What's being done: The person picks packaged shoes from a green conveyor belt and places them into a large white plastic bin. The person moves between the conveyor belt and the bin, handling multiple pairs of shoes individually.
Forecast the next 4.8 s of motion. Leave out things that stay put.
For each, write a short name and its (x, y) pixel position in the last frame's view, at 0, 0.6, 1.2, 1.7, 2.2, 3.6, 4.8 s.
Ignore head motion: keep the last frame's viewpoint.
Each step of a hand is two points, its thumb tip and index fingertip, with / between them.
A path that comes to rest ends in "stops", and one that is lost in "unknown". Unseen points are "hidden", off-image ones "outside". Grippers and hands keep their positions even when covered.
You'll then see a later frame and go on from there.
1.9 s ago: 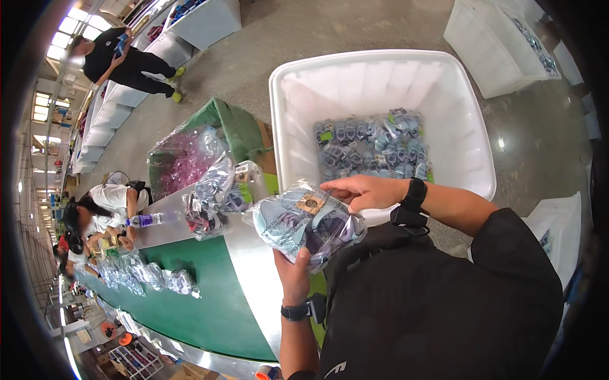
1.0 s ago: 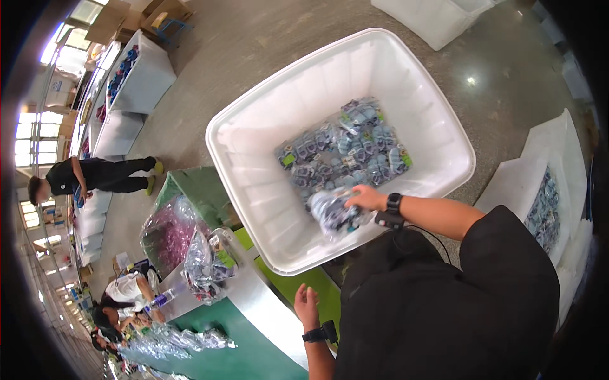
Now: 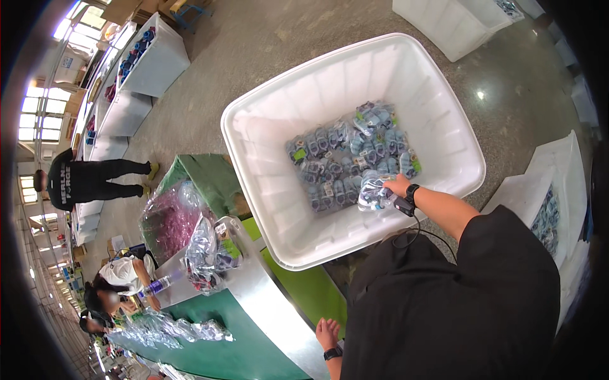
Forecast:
bagged pair of light blue shoes: (376, 192) (365, 130) hidden hidden hidden hidden hidden
bagged pair of light blue shoes: (212, 331) (212, 331) (212, 331) (212, 331) (212, 336) (243, 349) (303, 195)
left hand: (322, 320)/(322, 318) (315, 325)/(316, 323) (329, 323)/(329, 321) (278, 323)/(278, 321) (236, 325)/(226, 328) (252, 344)/(256, 331) (298, 322)/(300, 319)
right hand: (384, 184)/(393, 183) (371, 137)/(363, 147) (372, 184)/(374, 189) (375, 179)/(377, 180) (383, 207)/(386, 208) (280, 269)/(283, 265) (328, 168)/(329, 176)

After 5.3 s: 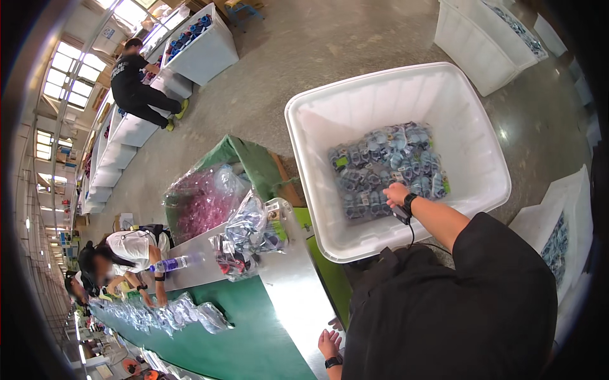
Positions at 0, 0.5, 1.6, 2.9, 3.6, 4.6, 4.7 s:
bagged pair of light blue shoes: (212, 317) (212, 317) (220, 310) (259, 317) (299, 303) (361, 153) (361, 149)
left hand: (324, 331)/(325, 330) (291, 327)/(291, 326) (232, 305)/(226, 309) (258, 323)/(261, 310) (263, 320)/(276, 301) (319, 318)/(321, 318) (319, 320)/(321, 320)
right hand: (383, 191)/(388, 189) (412, 186)/(413, 188) (403, 221)/(409, 222) (388, 224)/(393, 228) (293, 256)/(295, 262) (383, 156)/(386, 162) (382, 159)/(387, 164)

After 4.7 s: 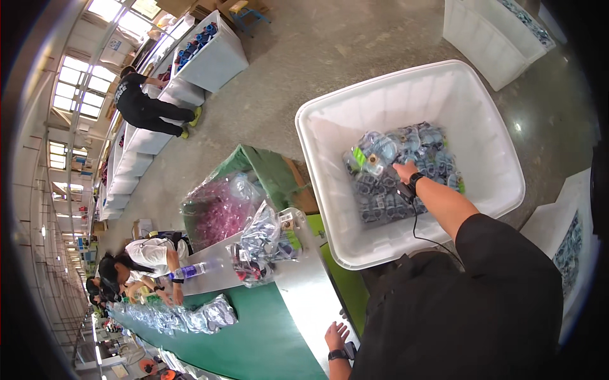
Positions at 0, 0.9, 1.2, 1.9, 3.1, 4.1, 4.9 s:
bagged pair of light blue shoes: (218, 312) (218, 312) (231, 304) (257, 311) (332, 293) (394, 219) (407, 193)
left hand: (333, 322)/(335, 322) (281, 321)/(282, 320) (246, 308)/(240, 310) (264, 316)/(267, 307) (311, 309)/(323, 301) (344, 298)/(347, 296) (346, 326)/(348, 325)
right hand: (396, 164)/(401, 168) (442, 197)/(444, 200) (451, 213)/(452, 219) (430, 226)/(431, 220) (351, 231)/(352, 233) (410, 200)/(404, 202) (414, 185)/(417, 190)

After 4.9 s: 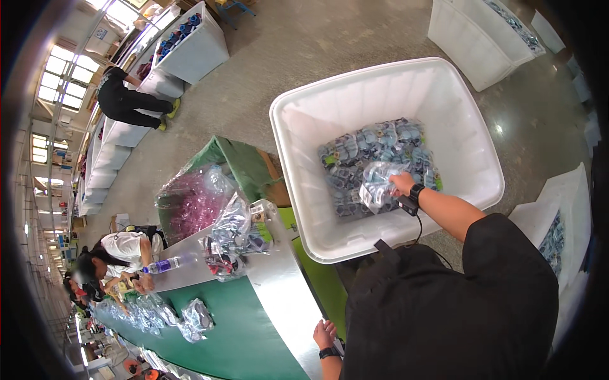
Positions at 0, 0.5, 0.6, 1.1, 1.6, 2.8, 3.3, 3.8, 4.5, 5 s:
bagged pair of light blue shoes: (198, 314) (198, 314) (198, 314) (198, 314) (206, 307) (234, 312) (270, 312) (364, 253) (434, 182) hidden
left hand: (320, 321)/(322, 320) (322, 327)/(324, 325) (323, 326)/(326, 324) (280, 321)/(282, 318) (223, 310)/(216, 312) (235, 327)/(239, 317) (250, 332)/(262, 313) (327, 253)/(337, 248) (318, 303)/(318, 301) (310, 307)/(309, 305)
right hand: (390, 179)/(393, 183) (359, 175)/(363, 178) (369, 183)/(372, 186) (410, 190)/(412, 196) (426, 220)/(426, 221) (395, 235)/(396, 234) (351, 231)/(348, 233) (377, 229)/(374, 233) (436, 190)/(435, 194) (434, 200)/(434, 203)

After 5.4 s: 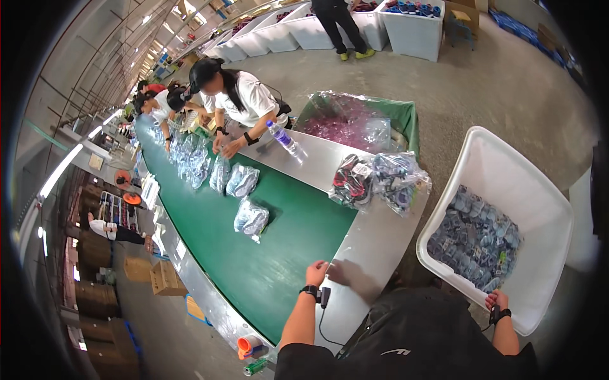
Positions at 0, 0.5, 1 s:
left hand: (327, 263)/(323, 262) (274, 233)/(261, 230) (289, 237)/(270, 232)
right hand: (496, 290)/(494, 292) (486, 292)/(484, 295) (478, 281)/(476, 282)

